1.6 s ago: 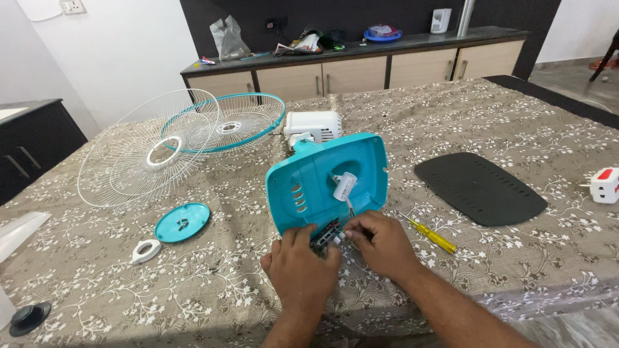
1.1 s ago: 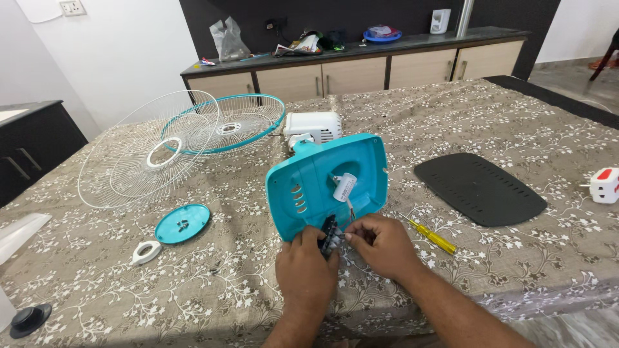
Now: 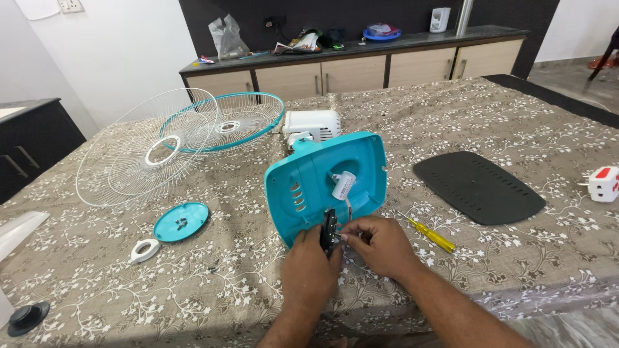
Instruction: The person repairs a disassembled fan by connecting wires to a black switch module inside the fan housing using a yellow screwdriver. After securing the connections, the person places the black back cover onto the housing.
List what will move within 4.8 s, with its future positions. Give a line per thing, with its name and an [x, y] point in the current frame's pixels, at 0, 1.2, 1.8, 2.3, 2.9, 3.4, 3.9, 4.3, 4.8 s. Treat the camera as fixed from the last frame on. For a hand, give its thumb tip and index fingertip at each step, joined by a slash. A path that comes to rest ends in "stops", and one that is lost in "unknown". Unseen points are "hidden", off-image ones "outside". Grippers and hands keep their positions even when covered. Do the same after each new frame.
left hand: [341, 246]/[318, 226] [343, 246]/[323, 233] [344, 246]/[324, 231] [345, 251]/[325, 234] [344, 247]/[323, 230] [340, 249]/[319, 231] [336, 239]/[333, 235] [334, 238]/[332, 237] [334, 234]/[331, 239]

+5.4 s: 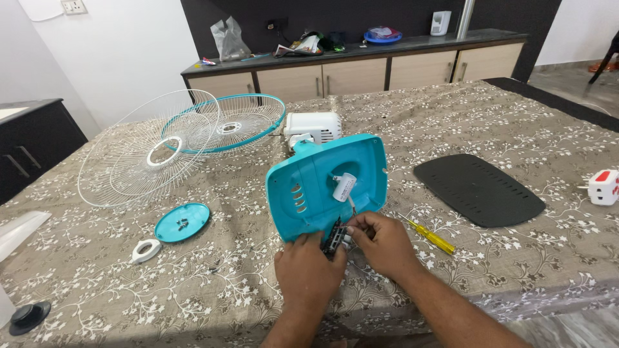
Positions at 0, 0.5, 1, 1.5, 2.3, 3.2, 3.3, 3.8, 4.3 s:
right hand: [350, 232]/[350, 229] [347, 238]/[349, 236] [348, 239]/[349, 237] [348, 240]/[349, 237] [346, 244]/[344, 229] [349, 238]/[347, 236] [346, 238]/[346, 232] [373, 226]/[374, 218] [362, 245]/[365, 243]

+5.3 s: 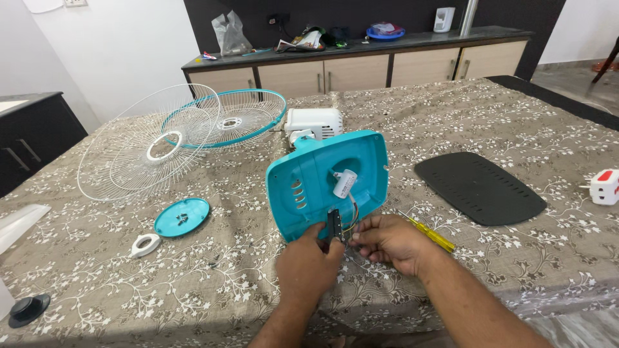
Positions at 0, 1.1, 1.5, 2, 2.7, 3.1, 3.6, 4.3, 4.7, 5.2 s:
left hand: [337, 242]/[320, 225] [335, 243]/[318, 208] [335, 244]/[316, 209] [335, 245]/[316, 209] [335, 245]/[317, 210] [336, 245]/[317, 211] stops
right hand: [357, 237]/[357, 233] [352, 244]/[354, 248] [356, 238]/[355, 240] [355, 240]/[354, 234] stops

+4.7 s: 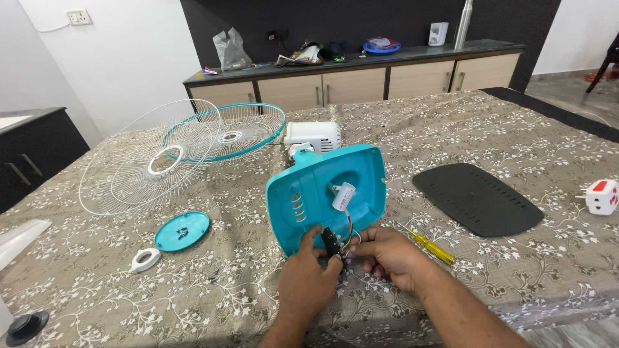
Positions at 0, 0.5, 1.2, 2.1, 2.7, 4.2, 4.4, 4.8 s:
right hand: [353, 251]/[354, 246] [350, 253]/[354, 246] [351, 256]/[354, 248] [348, 259]/[348, 248] [348, 259]/[350, 248] [346, 253]/[345, 262] [347, 254]/[345, 262] [356, 252]/[354, 238]

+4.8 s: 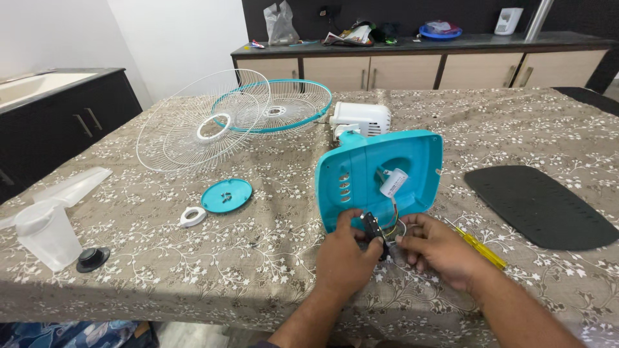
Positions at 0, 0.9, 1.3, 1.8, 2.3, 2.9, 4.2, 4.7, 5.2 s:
black switch module: [374, 233] [368, 217] [361, 216] [361, 207] [357, 201] [352, 196] stops
thin coloured fan wires: [397, 221] [390, 219] [389, 219] [385, 212] [372, 213] [368, 208] [361, 206] stops
left hand: [377, 241]/[356, 212] [372, 227]/[351, 203] [366, 225]/[361, 213] [363, 219]/[356, 206] [359, 223]/[343, 205] [352, 204]/[331, 179] [342, 194]/[328, 195] stops
right hand: [398, 241]/[395, 227] [381, 232]/[368, 228] [371, 230]/[367, 223] [371, 238]/[395, 185] [357, 230]/[367, 172] [357, 232]/[363, 175] [356, 224]/[355, 182] [361, 226]/[362, 190] [354, 222]/[355, 177]

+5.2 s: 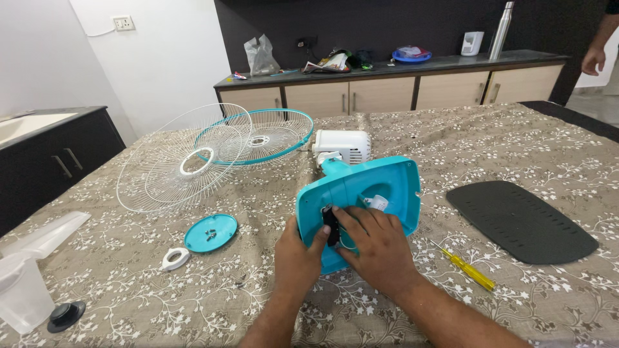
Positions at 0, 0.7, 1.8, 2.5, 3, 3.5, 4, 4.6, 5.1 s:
thin coloured fan wires: [345, 239] [345, 240] [346, 238] [358, 234] stops
small dark screw: [238, 284] [238, 284] [238, 284] [238, 283] [238, 282] [233, 281] [241, 286] [304, 285] [339, 257]
left hand: [326, 228]/[313, 227] [327, 230]/[311, 227] [326, 236]/[311, 230] [229, 267]/[226, 259] [234, 284]/[234, 278] [233, 282]/[229, 277] [241, 289]/[237, 283] [304, 283]/[303, 286] [319, 261]/[289, 234]
right hand: [339, 253]/[336, 209] [338, 252]/[334, 210] [339, 253]/[337, 205] [315, 297]/[301, 283] [298, 311]/[301, 303] [298, 312]/[300, 303] [298, 311]/[301, 302] [308, 292]/[304, 280] [343, 261]/[343, 257]

